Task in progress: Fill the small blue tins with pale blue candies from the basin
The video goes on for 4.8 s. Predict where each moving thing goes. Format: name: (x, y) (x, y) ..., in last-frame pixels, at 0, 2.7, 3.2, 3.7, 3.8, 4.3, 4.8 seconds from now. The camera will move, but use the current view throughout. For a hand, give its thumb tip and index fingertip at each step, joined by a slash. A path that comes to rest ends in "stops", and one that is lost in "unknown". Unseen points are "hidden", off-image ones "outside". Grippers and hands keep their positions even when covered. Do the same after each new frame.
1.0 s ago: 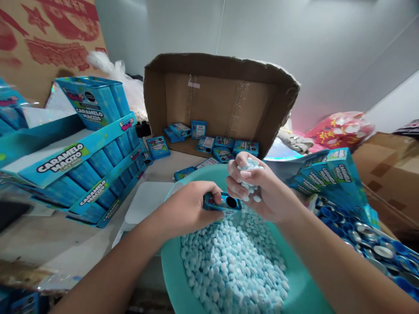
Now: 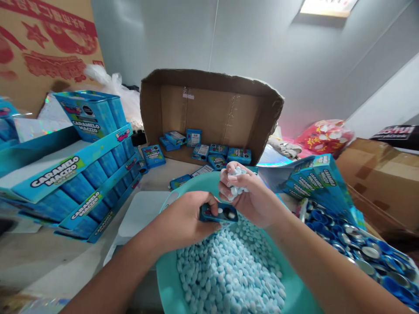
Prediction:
small blue candy tin: (219, 215) hidden hidden (215, 211) (214, 209) (214, 208) (211, 204)
handful of pale blue candies: (236, 181) (233, 188) (248, 194) (238, 193) (238, 193) (241, 191) (239, 183)
right hand: (226, 178)/(233, 175) (220, 173)/(220, 173) (237, 165)/(227, 175) (229, 171)/(226, 178) (228, 171)/(227, 178) (231, 169)/(229, 180) (248, 157)/(226, 174)

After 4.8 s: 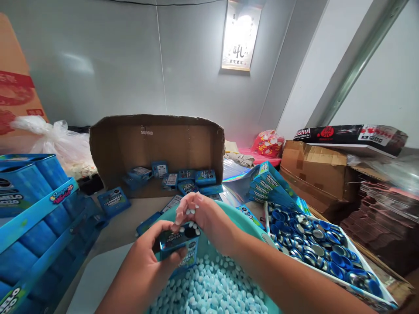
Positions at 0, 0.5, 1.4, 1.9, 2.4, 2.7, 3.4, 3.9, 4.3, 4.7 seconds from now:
small blue candy tin: (179, 249) (178, 247) (174, 243) (175, 244) (176, 242) (175, 242) (173, 238) (161, 231) stops
handful of pale blue candies: (192, 222) (188, 225) (183, 224) (184, 225) (185, 225) (185, 229) hidden hidden hidden hidden
left hand: (185, 246)/(181, 235) (185, 244)/(180, 228) (182, 233)/(177, 216) (180, 237)/(176, 226) (182, 241)/(177, 227) (183, 245)/(182, 232) (178, 236)/(171, 227) (170, 225)/(154, 220) (172, 228)/(158, 221) (173, 228)/(159, 220)
right hand: (194, 195)/(182, 214) (207, 187)/(173, 221) (203, 194)/(158, 233) (199, 202)/(158, 218) (199, 202)/(163, 208) (198, 205)/(160, 213) (202, 185)/(180, 199) (186, 253)/(199, 253) (170, 283)/(192, 272) (164, 304)/(196, 278)

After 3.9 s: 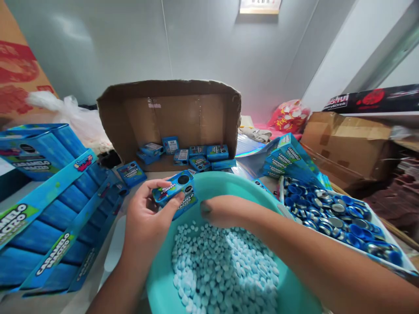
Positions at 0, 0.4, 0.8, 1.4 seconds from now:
right hand: (199, 215)/(211, 216) (186, 237)/(205, 230) (181, 251)/(209, 235) (184, 257)/(207, 245)

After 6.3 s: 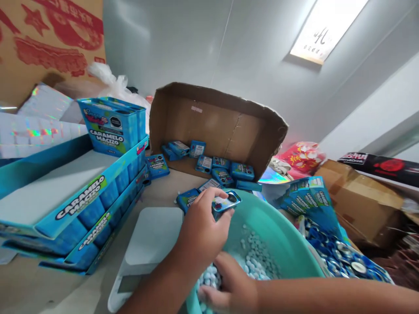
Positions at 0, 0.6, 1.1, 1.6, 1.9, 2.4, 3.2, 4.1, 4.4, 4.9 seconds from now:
small blue candy tin: (225, 204) (223, 208) (224, 208) (225, 210) (226, 218) (233, 223) (236, 223) stops
handful of pale blue candies: (209, 281) (210, 280) (234, 260) (271, 240) (279, 223) (264, 195) stops
left hand: (228, 209)/(227, 198) (230, 209)/(223, 195) (230, 210)/(222, 196) (233, 216)/(225, 199) (234, 222)/(231, 201) (233, 231)/(246, 223) (240, 227)/(245, 223) (240, 229)/(244, 227) stops
right hand: (201, 301)/(191, 254) (208, 300)/(207, 273) (230, 278)/(234, 268) (262, 238)/(256, 247) (270, 203)/(260, 216) (264, 171)/(254, 179) (261, 172)/(256, 179) (262, 173)/(259, 180) (263, 172)/(260, 180) (266, 172)/(261, 179)

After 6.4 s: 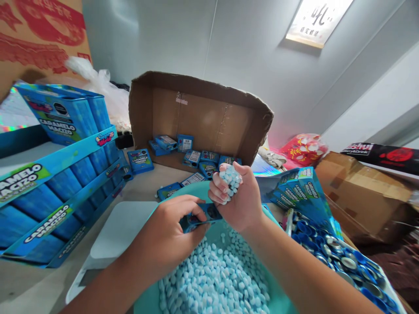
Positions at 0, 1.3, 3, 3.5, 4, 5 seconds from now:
small blue candy tin: (201, 217) (199, 217) hidden hidden hidden (158, 178)
handful of pale blue candies: (230, 181) (224, 188) (222, 189) (228, 192) (210, 188) hidden
right hand: (232, 164)/(226, 172) (228, 166)/(223, 177) (226, 164)/(223, 184) (222, 169)/(216, 189) (237, 172)/(189, 170) (198, 188)/(197, 199)

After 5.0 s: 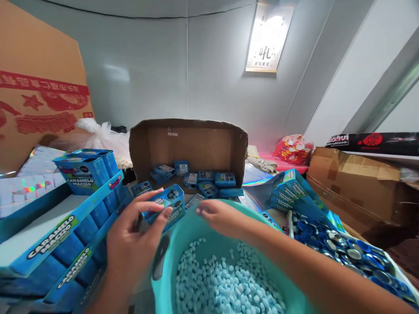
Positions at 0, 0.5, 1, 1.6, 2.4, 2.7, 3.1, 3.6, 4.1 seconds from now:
small blue candy tin: (164, 208) (142, 237) (142, 238) (142, 238) (143, 238) (150, 223) (156, 222) (159, 225) (159, 225)
few pale blue candies: hidden hidden hidden (210, 253) (199, 235) (199, 224) (198, 225) (192, 233) hidden
left hand: (167, 208)/(160, 210) (148, 232)/(148, 218) (130, 211)/(137, 212) (126, 210)/(136, 213) (147, 247)/(138, 213) (146, 235)/(152, 217) (147, 238)/(167, 226) stops

